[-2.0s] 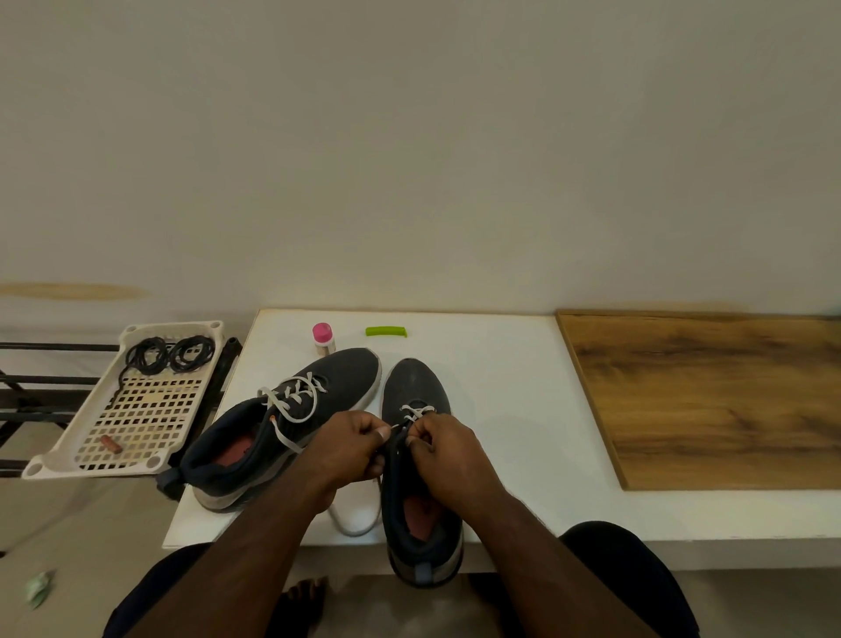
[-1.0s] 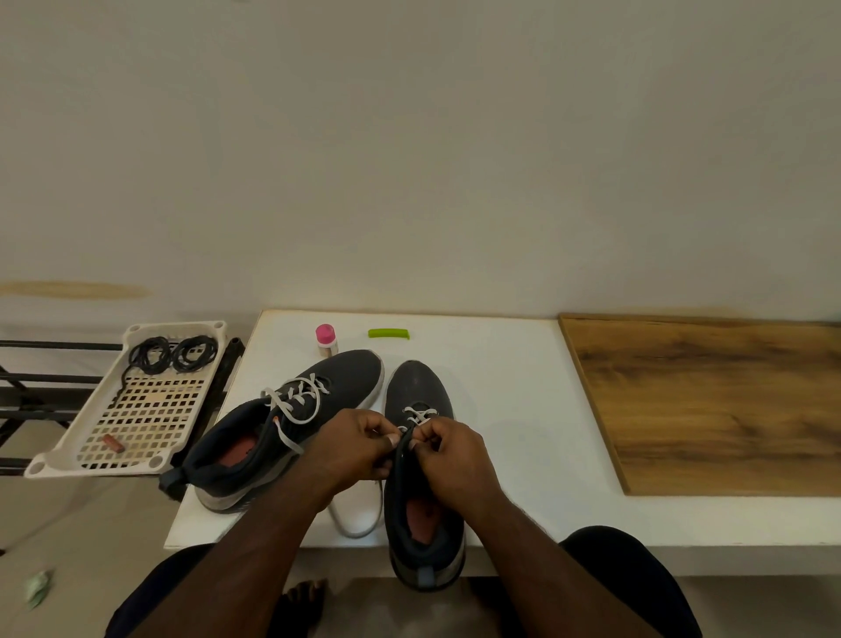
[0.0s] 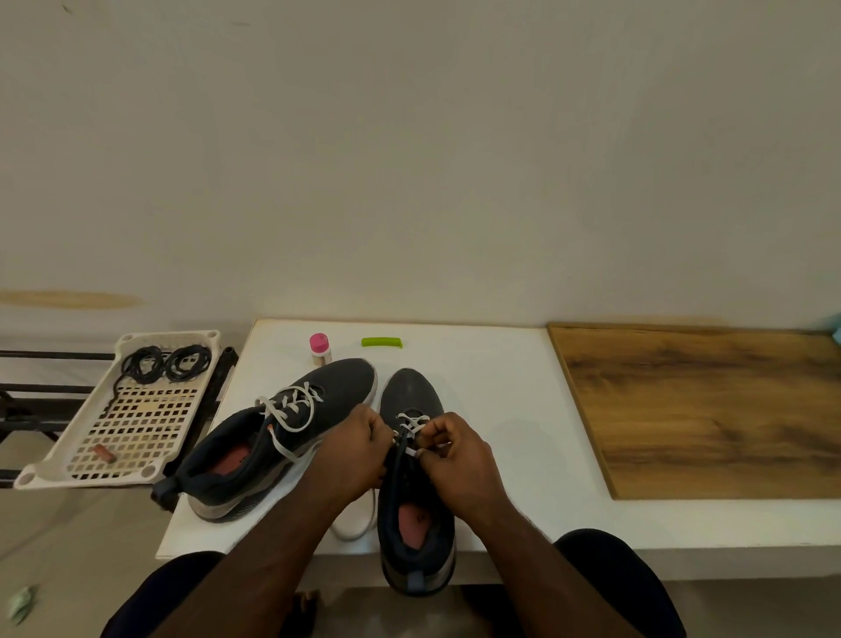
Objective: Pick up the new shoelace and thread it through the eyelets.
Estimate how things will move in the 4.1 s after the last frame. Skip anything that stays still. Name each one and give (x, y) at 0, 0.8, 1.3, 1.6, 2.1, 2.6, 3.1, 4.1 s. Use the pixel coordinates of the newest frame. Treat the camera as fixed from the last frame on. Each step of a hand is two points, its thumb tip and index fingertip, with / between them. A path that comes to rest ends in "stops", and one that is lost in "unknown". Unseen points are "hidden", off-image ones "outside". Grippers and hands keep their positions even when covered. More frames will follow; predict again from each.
left hand: (385, 423)/(381, 434) (341, 397)/(355, 403) (353, 397)/(365, 413) (375, 432)/(375, 440) (334, 392)/(348, 413) (374, 442)/(376, 445) (421, 435)/(419, 424) (392, 401)/(400, 404)
right hand: (422, 453)/(421, 437) (382, 488)/(381, 457) (383, 490)/(382, 455) (382, 491)/(381, 455) (383, 492)/(382, 454) (423, 453)/(424, 428) (448, 400)/(440, 384) (441, 441)/(439, 434)

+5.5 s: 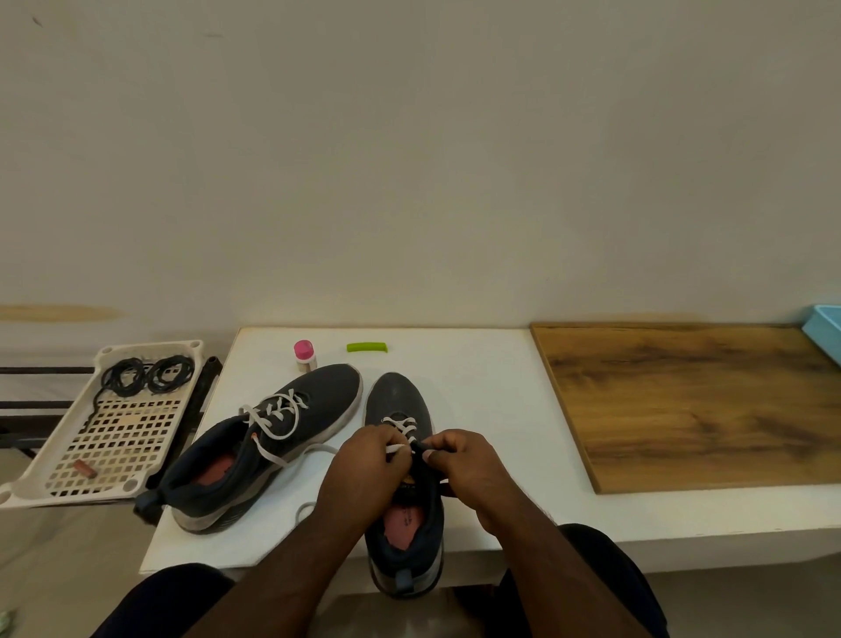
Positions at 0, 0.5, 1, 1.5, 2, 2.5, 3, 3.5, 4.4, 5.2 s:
left hand: (404, 447)/(410, 453) (402, 443)/(408, 451) (402, 449)/(409, 455) (404, 451)/(411, 459) (402, 452)/(414, 460) (402, 453)/(415, 461) (404, 458)/(420, 453) (411, 469)/(415, 427) (407, 458)/(415, 428) (405, 460)/(417, 433)
right hand: (428, 456)/(416, 455) (429, 458)/(415, 453) (428, 458)/(414, 452) (426, 456)/(413, 453) (425, 450)/(414, 452) (425, 448)/(411, 454) (420, 443)/(417, 445) (421, 439)/(420, 450) (429, 418)/(429, 430) (414, 435)/(429, 419)

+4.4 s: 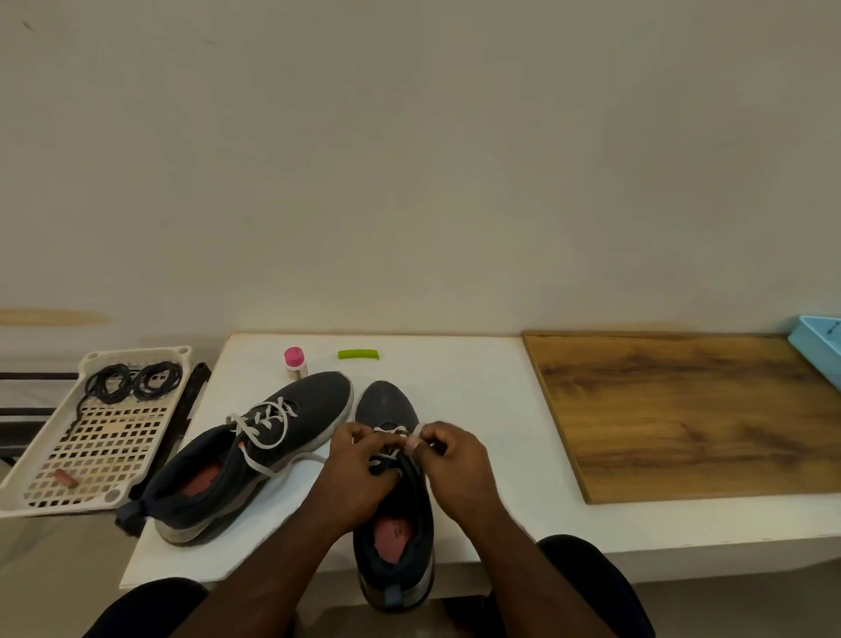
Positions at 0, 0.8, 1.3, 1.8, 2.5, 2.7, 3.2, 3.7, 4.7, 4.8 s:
white shoelace: (393, 435) (393, 439) (402, 442) (392, 417) (430, 479) (392, 447) (392, 445) stops
left hand: (397, 468)/(405, 438) (395, 470)/(407, 443) (398, 470)/(407, 439) (380, 406)/(397, 415) (424, 463)/(425, 460) (383, 462)/(371, 460) (378, 474)/(373, 477) (365, 474)/(369, 476) (353, 484)/(364, 475) (354, 479)/(362, 476)
right hand: (420, 428)/(419, 440) (405, 445)/(420, 429) (445, 420)/(458, 394) (398, 466)/(381, 467) (457, 405)/(451, 393) (441, 415)/(438, 401) (414, 451)/(410, 446) (388, 468)/(383, 465) (383, 469)/(383, 471) (380, 469)/(382, 470)

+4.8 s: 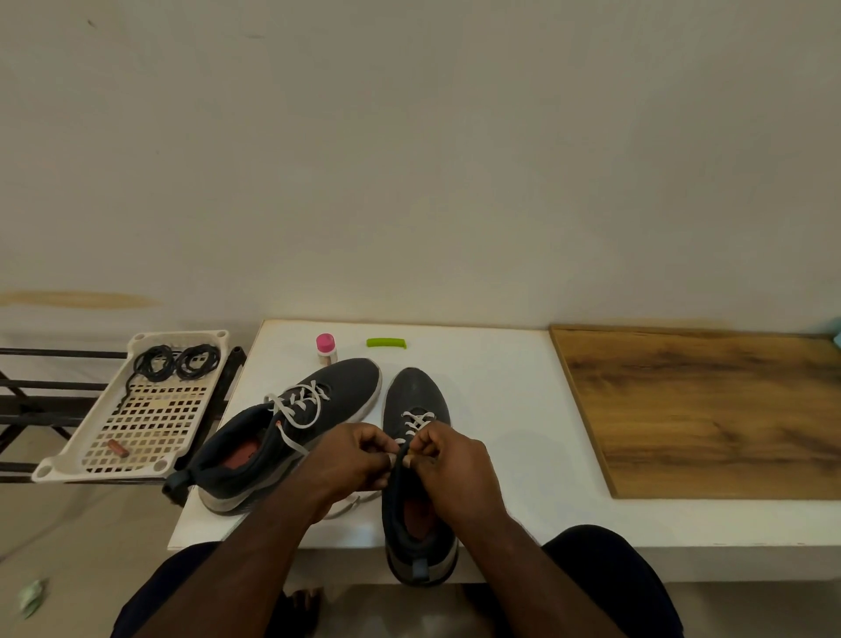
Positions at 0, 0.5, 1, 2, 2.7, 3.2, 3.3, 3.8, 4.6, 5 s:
left hand: (384, 461)/(391, 458) (387, 444)/(392, 443) (340, 391)/(353, 395) (355, 458)/(351, 467) (381, 401)/(381, 401) (427, 450)/(428, 456) (431, 450)/(429, 460) (430, 441)/(427, 445) (429, 445)/(429, 447) (416, 458)/(426, 443)
right hand: (409, 452)/(412, 453) (416, 460)/(408, 451) (390, 496)/(387, 453) (399, 493)/(391, 457) (424, 466)/(433, 456) (439, 459)/(438, 464) (439, 459)/(438, 464) (448, 456)/(434, 456) stops

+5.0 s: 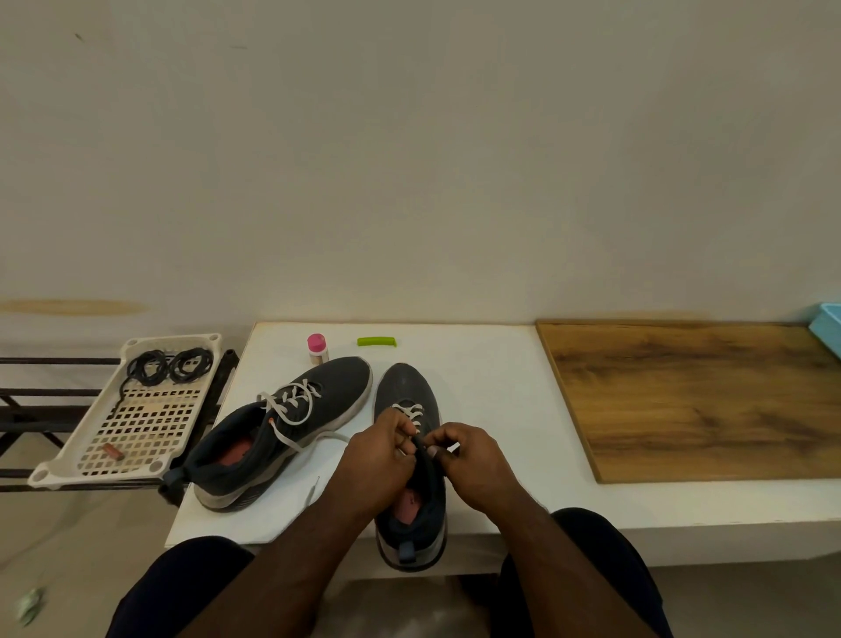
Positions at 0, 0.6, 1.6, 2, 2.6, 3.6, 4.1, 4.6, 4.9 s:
white shoelace: (411, 418) (410, 429) (408, 431) (409, 431) (408, 429) (406, 446) (409, 442) (410, 443) (409, 436)
left hand: (406, 450)/(415, 435) (408, 454)/(396, 426) (400, 456)/(378, 442) (388, 453)/(371, 466) (371, 451)/(368, 463) (361, 311)/(379, 309) (407, 256)/(416, 261) (415, 261)/(424, 269) (352, 383)/(359, 398)
right hand: (431, 447)/(421, 446) (470, 406)/(463, 407) (473, 423)/(468, 441) (469, 440)/(464, 452) (461, 464)/(469, 442) (464, 287)/(466, 278) (422, 271)/(434, 259) (404, 291)/(409, 279) (455, 408)/(457, 418)

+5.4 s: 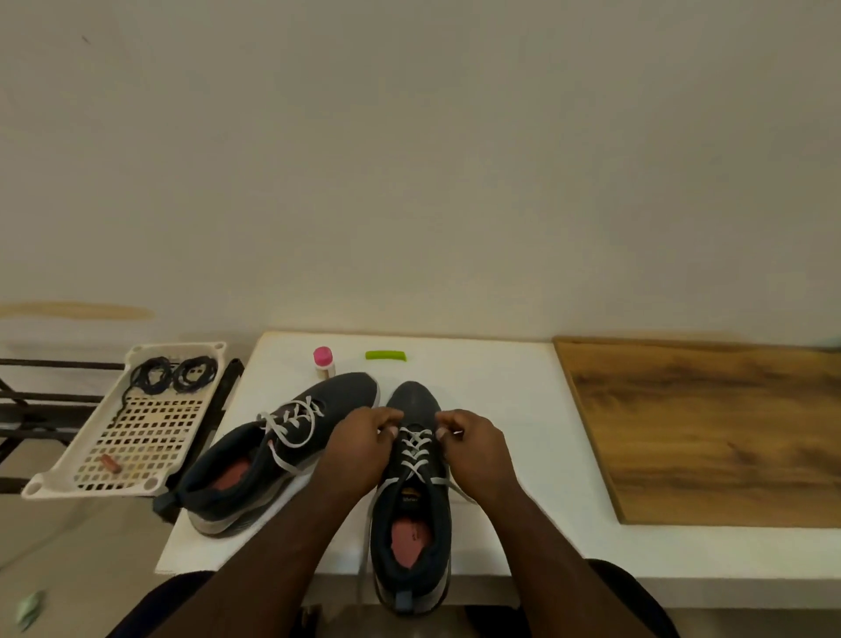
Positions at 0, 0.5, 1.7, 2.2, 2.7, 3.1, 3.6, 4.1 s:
dark gray sneaker: (411, 496) (412, 499) (411, 493) (416, 479) (415, 481) (415, 481) (412, 471) (411, 473)
white shoelace: (415, 455) (414, 455) (415, 450) (417, 442) (416, 443) (416, 442) (414, 434) (413, 442)
left hand: (393, 426)/(403, 413) (393, 427)/(405, 427) (399, 419)/(408, 422) (402, 424)/(410, 423) (400, 423)/(407, 422) (401, 419)/(406, 422) (398, 414)/(402, 415) (400, 430)/(406, 434)
right hand: (440, 431)/(432, 419) (436, 433)/(428, 435) (432, 429)/(429, 433) (431, 428)/(425, 427) (432, 430)/(425, 429) (435, 427)/(430, 430) (438, 423)/(429, 424) (428, 435)/(419, 435)

